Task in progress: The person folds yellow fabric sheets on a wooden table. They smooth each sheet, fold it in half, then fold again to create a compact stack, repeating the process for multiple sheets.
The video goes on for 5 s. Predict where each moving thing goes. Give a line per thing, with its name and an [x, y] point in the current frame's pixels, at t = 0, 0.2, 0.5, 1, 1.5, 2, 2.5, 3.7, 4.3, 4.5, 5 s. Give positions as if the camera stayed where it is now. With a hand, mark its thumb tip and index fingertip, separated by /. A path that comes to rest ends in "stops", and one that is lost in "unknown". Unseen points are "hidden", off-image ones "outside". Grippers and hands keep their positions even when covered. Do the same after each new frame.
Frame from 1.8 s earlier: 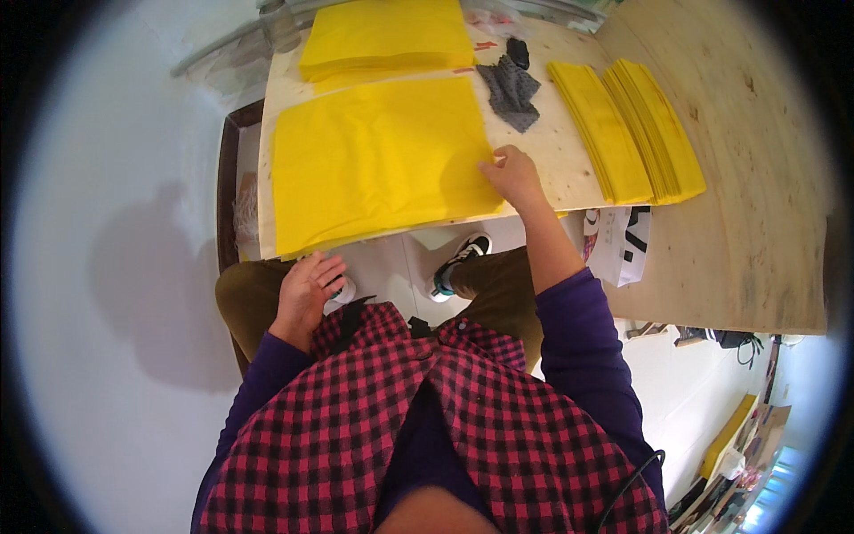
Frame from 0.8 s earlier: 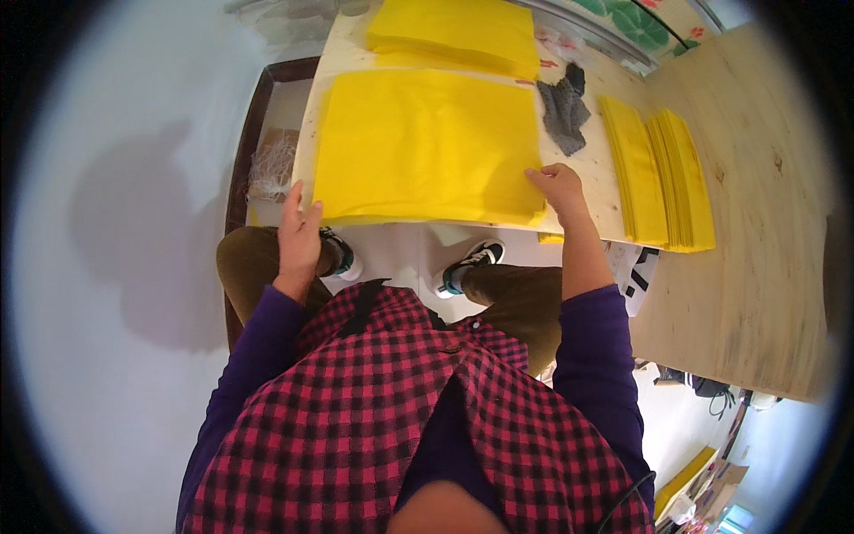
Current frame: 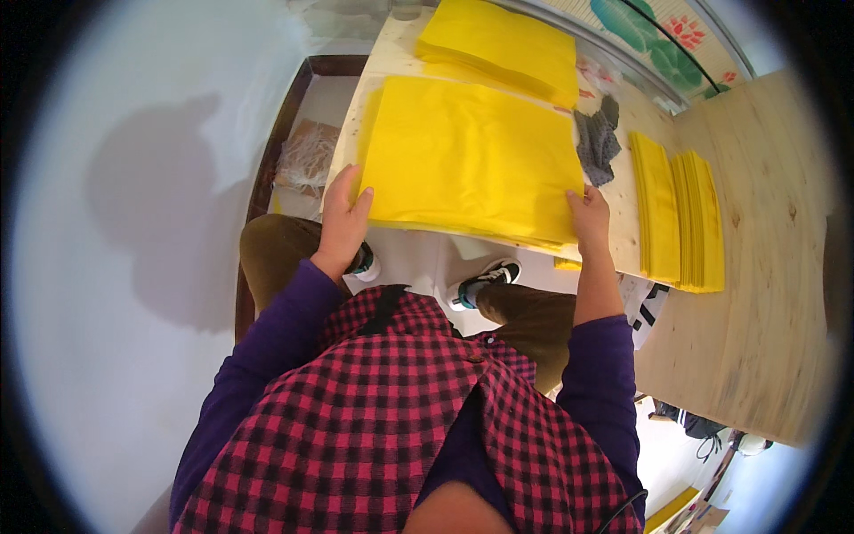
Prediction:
gray knitted cloth: [596, 144] [596, 144] [596, 144] [596, 144] [596, 144] [596, 144] [596, 144] [593, 140] [609, 120] [606, 110] [609, 117]
left hand: [369, 191]/[355, 168] [368, 176]/[357, 157] [383, 154]/[374, 141] [387, 148]/[370, 134] [380, 145]/[374, 145] [387, 141]/[386, 144] [380, 136]/[378, 136] [366, 153]/[364, 139] [364, 156]/[360, 142] [366, 153]/[364, 138] [362, 148]/[362, 138]
right hand: [569, 192]/[571, 191] [571, 190]/[575, 188] [566, 196]/[572, 192] [561, 200]/[567, 199] [561, 200]/[565, 205] [551, 199]/[560, 205] [542, 197]/[556, 202] [592, 157]/[595, 162] [639, 102]/[628, 105] [610, 108]/[607, 110] [623, 264]/[615, 270]

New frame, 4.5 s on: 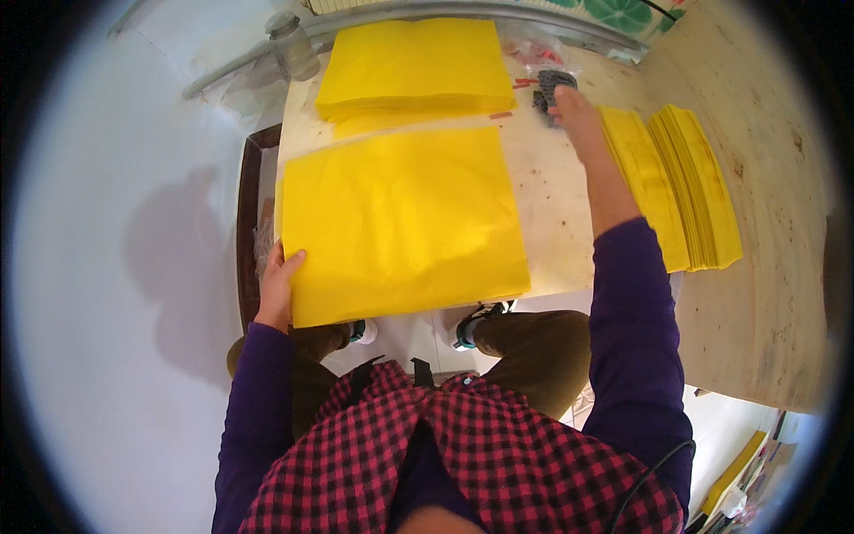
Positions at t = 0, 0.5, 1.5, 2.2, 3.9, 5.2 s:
left hand: [301, 252]/[299, 232] [297, 247]/[298, 231] [312, 279]/[309, 262] [309, 242]/[309, 229] [280, 257]/[273, 239] [303, 255]/[311, 251]
right hand: [555, 91]/[555, 93] [615, 275]/[609, 283] [569, 310]/[575, 297] [484, 205]/[487, 192] [524, 217]/[531, 205] [508, 229]/[513, 234]

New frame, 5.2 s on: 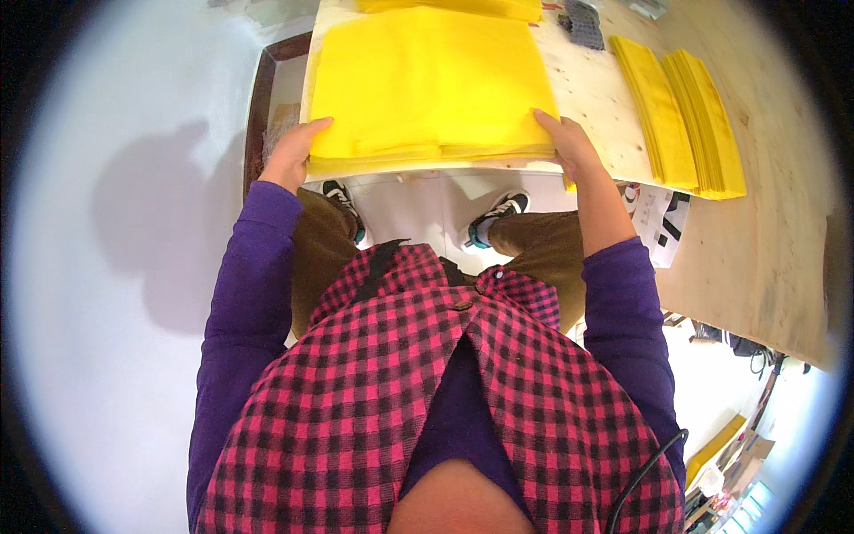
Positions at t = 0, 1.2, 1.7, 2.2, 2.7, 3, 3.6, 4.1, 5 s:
left hand: [330, 117]/[334, 121] [346, 107]/[347, 96] [340, 103]/[341, 89] [339, 105]/[346, 90] [342, 113]/[350, 101] [345, 100]/[351, 88] [341, 125]/[347, 113] [342, 118]/[348, 103] [262, 180]/[262, 170]
right hand: [536, 108]/[537, 122] [521, 87]/[520, 80] [518, 92]/[518, 83] [512, 100]/[512, 88] [515, 114]/[515, 103] [516, 93]/[517, 85] [517, 109]/[518, 99] [527, 100]/[526, 94] [584, 35]/[592, 35]

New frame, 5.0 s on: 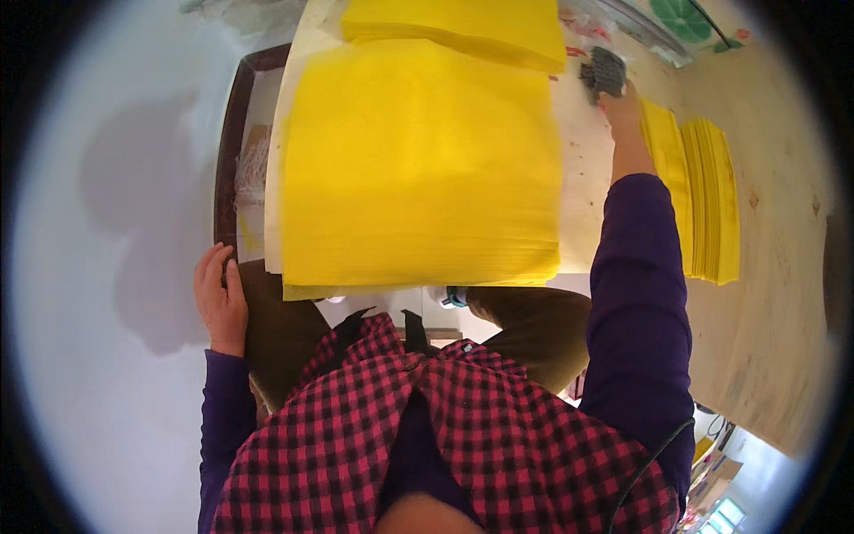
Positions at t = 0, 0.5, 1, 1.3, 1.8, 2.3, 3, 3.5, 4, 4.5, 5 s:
gray knitted cloth: [604, 73] [583, 96] [581, 117] stops
left hand: [228, 263]/[228, 248] [231, 262]/[227, 249] [279, 247]/[279, 215] [331, 238]/[330, 203] [332, 239]/[331, 212] [332, 241]/[329, 216] [329, 240]/[328, 216] [329, 240]/[327, 215] [328, 238]/[326, 214] [327, 238]/[326, 214] [319, 243]/[320, 215]
right hand: [604, 86]/[612, 84] [606, 83]/[611, 94] [566, 215]/[571, 196] [511, 234]/[527, 200] [504, 236]/[521, 206] [514, 240]/[520, 218] [540, 230]/[541, 217] [542, 233]/[547, 225] [544, 227]/[548, 224] [545, 232]/[549, 228] [575, 250]/[574, 239]

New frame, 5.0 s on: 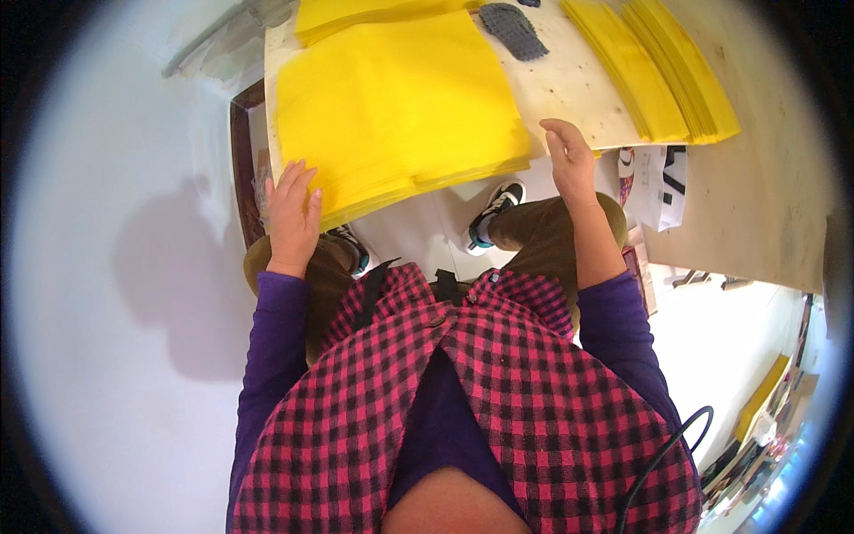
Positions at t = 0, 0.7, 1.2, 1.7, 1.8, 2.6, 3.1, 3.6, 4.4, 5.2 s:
gray knitted cloth: [512, 31] [512, 31] [512, 31] [512, 31] [512, 31] [512, 31] [512, 31] [512, 31] [514, 37] [526, 51]
left hand: [318, 190]/[314, 170] [461, 136]/[466, 106] [464, 139]/[466, 105] [473, 146]/[470, 106] [474, 152]/[470, 107] [478, 165]/[474, 107] [481, 162]/[474, 108] [470, 141]/[469, 106] [465, 137]/[466, 108] [465, 132]/[463, 103]
right hand: [547, 132]/[544, 125] [550, 161]/[543, 152] [516, 136]/[514, 111] [498, 157]/[518, 117] [500, 157]/[517, 117] [510, 143]/[521, 105] [516, 133]/[506, 119] [509, 100]/[506, 94] [535, 47]/[540, 52] [521, 150]/[519, 135]

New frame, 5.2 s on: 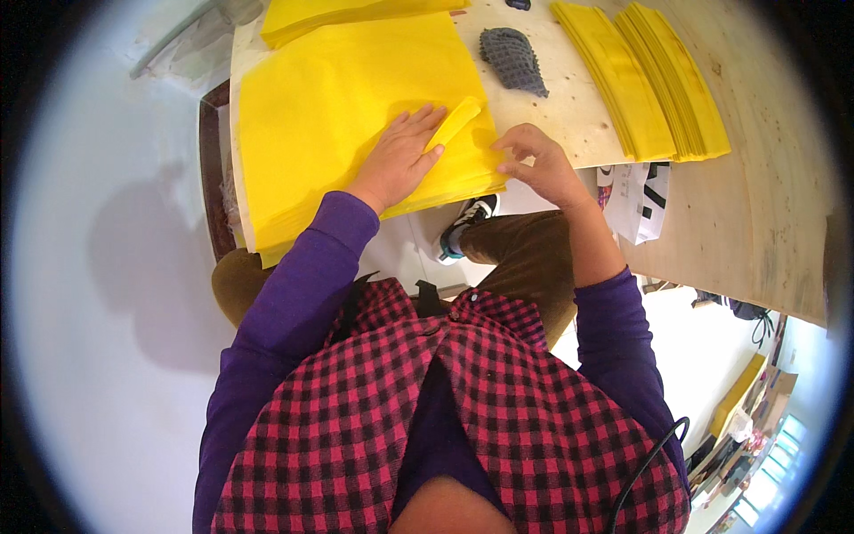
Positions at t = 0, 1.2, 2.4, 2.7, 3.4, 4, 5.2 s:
right hand: [500, 167]/[499, 151] [501, 166]/[498, 153] [485, 132]/[487, 135] [483, 132]/[482, 137] [484, 124]/[481, 131] [481, 130]/[478, 123] [487, 125]/[480, 120]

